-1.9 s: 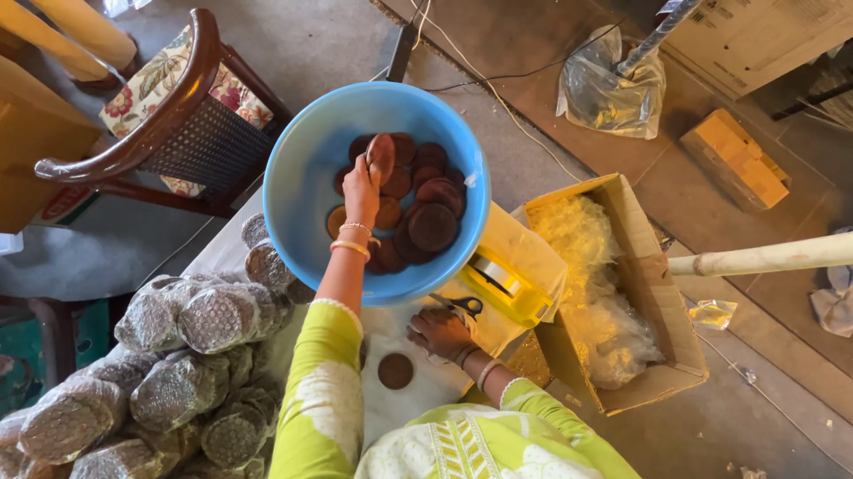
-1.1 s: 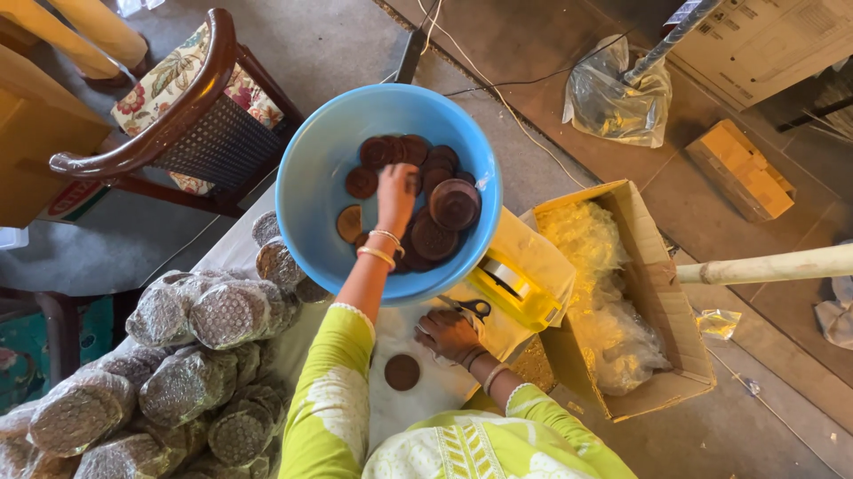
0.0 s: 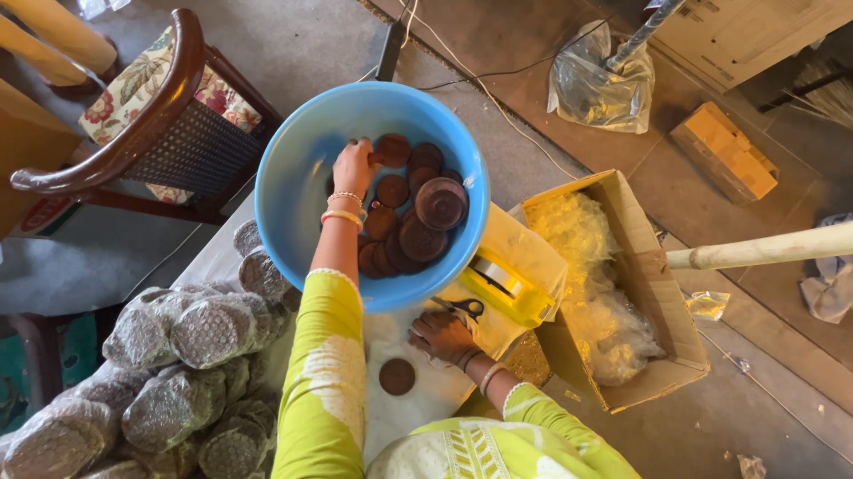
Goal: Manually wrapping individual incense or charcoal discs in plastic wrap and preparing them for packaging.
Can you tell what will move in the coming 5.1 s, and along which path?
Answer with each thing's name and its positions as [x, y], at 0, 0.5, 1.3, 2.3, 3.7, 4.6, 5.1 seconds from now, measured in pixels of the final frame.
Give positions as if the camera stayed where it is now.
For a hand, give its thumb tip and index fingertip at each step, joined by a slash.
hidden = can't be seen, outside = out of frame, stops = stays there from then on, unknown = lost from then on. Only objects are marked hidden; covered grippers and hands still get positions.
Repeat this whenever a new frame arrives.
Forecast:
small brown disc: [396, 377] [396, 377] [396, 377] [396, 377] [320, 413] [338, 367] [340, 367]
small brown disc: [367, 160] [347, 309] hidden [330, 386] [322, 389] hidden hidden
white wiping cloth: hidden hidden [396, 400] [418, 401] [378, 394] [387, 403] [389, 401]
left hand: [376, 163]/[368, 147] [328, 309]/[333, 280] [397, 405]/[413, 391] [326, 386]/[316, 375] [295, 415]/[297, 411] [336, 386]/[317, 376] [342, 385]/[318, 373]
right hand: [410, 341]/[416, 331] [408, 337]/[416, 328] [395, 403]/[398, 399] [401, 393]/[406, 382] [370, 373]/[366, 363] [375, 396]/[355, 382] [375, 395]/[356, 377]

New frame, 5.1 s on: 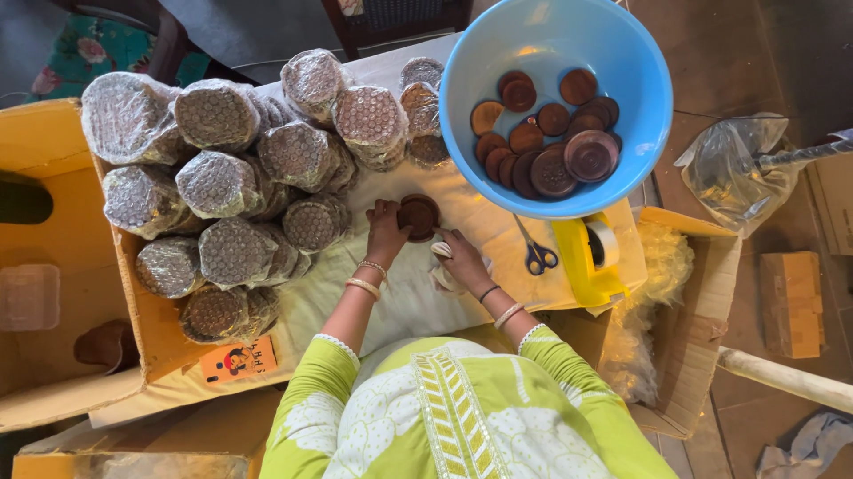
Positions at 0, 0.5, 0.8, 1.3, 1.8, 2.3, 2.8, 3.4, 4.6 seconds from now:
small reddish-brown disc: hidden hidden hidden [588, 114] [581, 118] [575, 123] [455, 233] [461, 272] [429, 287]
white wiping cloth: [446, 265] [474, 269] [476, 272] [484, 272] [488, 277] [487, 278] [485, 264] [490, 253] [592, 152]
left hand: [409, 230]/[399, 207] [411, 232]/[404, 210] [411, 232]/[403, 211] [492, 167]/[485, 162] [569, 135]/[588, 114] [564, 99]/[589, 110] [442, 220]/[457, 216] [463, 266]/[468, 259] [416, 299]/[416, 287]
right hand: [439, 253]/[435, 228] [482, 248]/[485, 239] [486, 252]/[490, 242] [493, 254]/[498, 245] [496, 261]/[503, 249] [494, 259]/[501, 248] [495, 242]/[501, 237] [492, 236]/[490, 217] [601, 109]/[609, 105]

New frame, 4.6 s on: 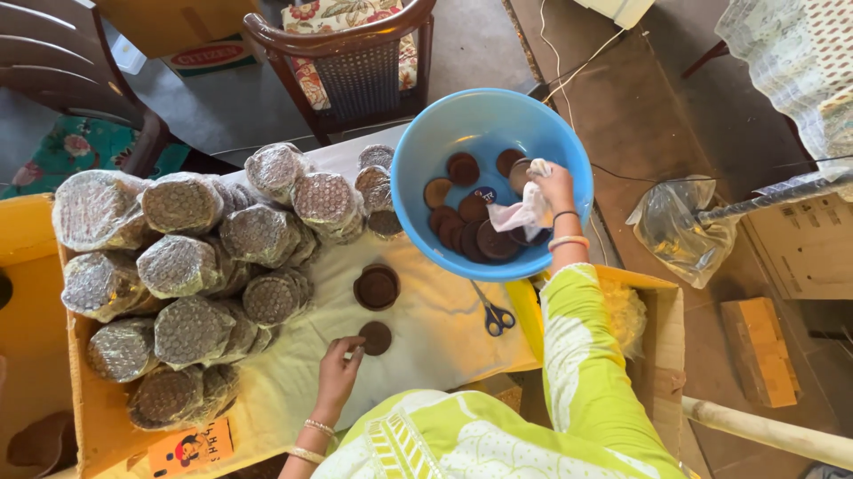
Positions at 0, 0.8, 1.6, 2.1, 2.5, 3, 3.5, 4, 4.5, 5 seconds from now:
small reddish-brown disc: [375, 338] [375, 297] [340, 328] [375, 339] [370, 341] [364, 343] [343, 361] [340, 330] [347, 321] [353, 313]
small brown disc: [522, 176] [390, 289] [383, 314] [384, 305] [384, 299] [385, 292] [360, 279] [361, 278] [367, 273] [368, 276]
white wiping cloth: [524, 208] [405, 321] [397, 342] [368, 330] [385, 328] [403, 298] [378, 280] [397, 285] [380, 288] [383, 291]
left hand: [362, 351]/[362, 339] [343, 284]/[377, 277] [338, 317]/[345, 307] [377, 317]/[385, 318] [385, 328]/[386, 336] [352, 311]/[363, 326] [327, 329]/[341, 343] [331, 317]/[329, 308] [356, 298]/[352, 273] [360, 297]/[356, 271]
right hand: [526, 171]/[534, 168] [408, 295]/[407, 283] [395, 308]/[398, 300] [376, 315]/[372, 299] [382, 305]/[384, 309] [397, 288]/[401, 281] [369, 274]/[377, 261] [390, 257]/[403, 253] [376, 292]/[379, 268] [378, 294]/[381, 271]

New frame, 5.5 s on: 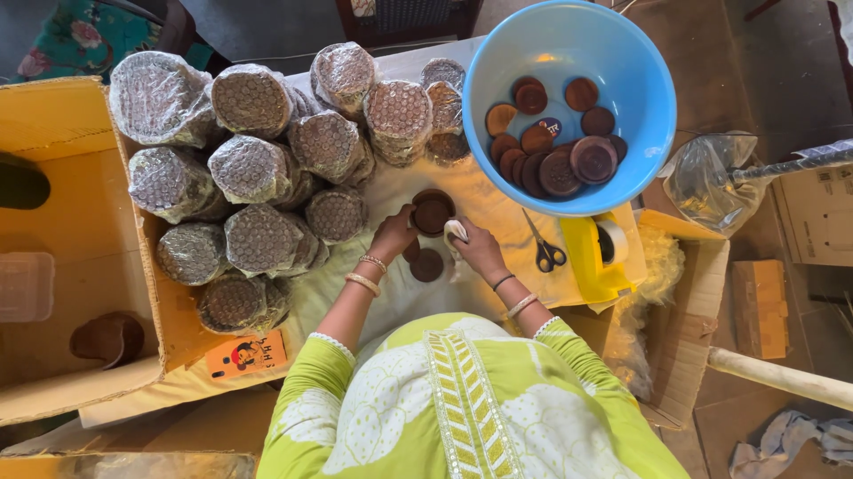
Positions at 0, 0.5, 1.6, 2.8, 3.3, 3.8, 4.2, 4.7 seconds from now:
small reddish-brown disc: [412, 249] [430, 228] [415, 213] [430, 210] [430, 211] [430, 211] [430, 211] hidden
small dark brown disc: [426, 265] [426, 265] [426, 265] [426, 265] [426, 265] [427, 266] [440, 274] [440, 213]
white wiping cloth: [456, 239] [438, 226] [494, 268] [450, 262] [462, 263] [466, 269] [450, 256] [500, 239]
left hand: [415, 230]/[412, 206] [434, 224]/[437, 210] [407, 210]/[408, 197] [426, 226]/[420, 197] [416, 219]/[410, 204] [429, 286]/[429, 259] [446, 292]/[446, 251] [445, 235]/[429, 189]
right hand: [450, 237]/[452, 220] [436, 224]/[433, 206] [498, 250]/[501, 242] [444, 229]/[449, 218] [468, 229]/[474, 225] [471, 279]/[464, 261] [437, 271]/[437, 255] [507, 239]/[504, 235]

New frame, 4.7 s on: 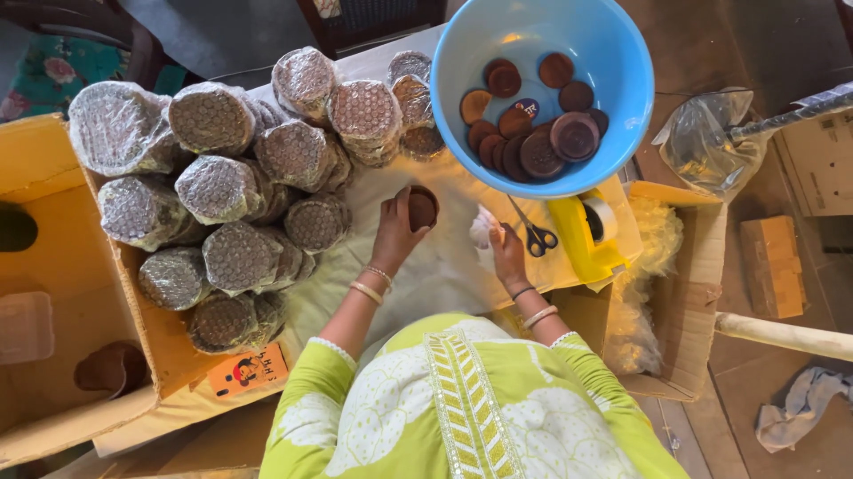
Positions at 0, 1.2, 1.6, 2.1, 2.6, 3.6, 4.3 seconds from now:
white wiping cloth: [484, 228] [516, 210] [514, 206] [530, 215] stops
left hand: [429, 230]/[407, 186] [412, 242]/[413, 221] [413, 244]/[422, 217] [425, 246]/[435, 221] [462, 268]/[471, 260] [509, 275]/[520, 272] [569, 279]/[576, 278]
right hand: [491, 227]/[489, 223] [527, 219]/[520, 208] [514, 220]/[522, 195] [536, 252]/[538, 241] [625, 333]/[628, 329] [609, 300]/[631, 298] [629, 313]/[626, 314]

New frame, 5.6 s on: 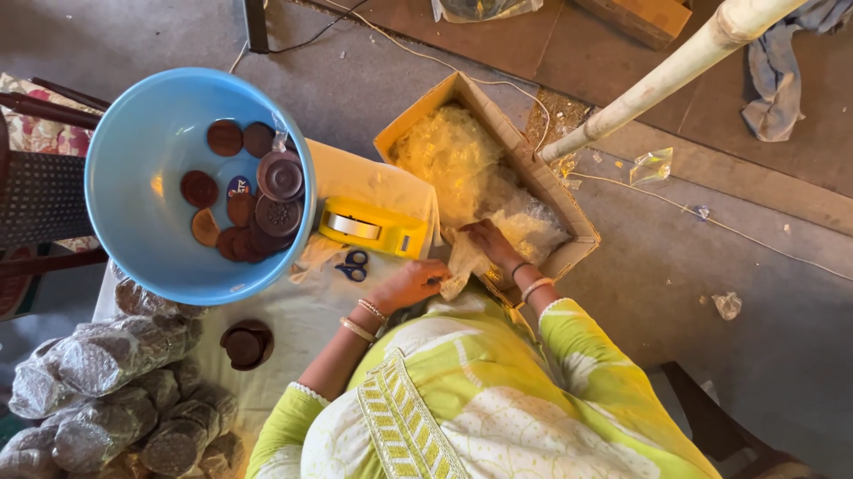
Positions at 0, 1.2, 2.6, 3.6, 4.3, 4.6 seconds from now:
piece of clear plastic wrap: [462, 259] [311, 281] [252, 353] [232, 377] [289, 330] [270, 330]
left hand: [440, 283]/[447, 275] [280, 268]/[281, 255] [257, 369]/[258, 359] [184, 401]/[175, 403] [216, 410]/[179, 402] [254, 364]/[252, 345]
right hand: [470, 234]/[461, 228] [469, 230]/[464, 217] [264, 338]/[254, 327] [263, 320]/[269, 315] [291, 262]/[308, 275] [273, 256]/[277, 275]

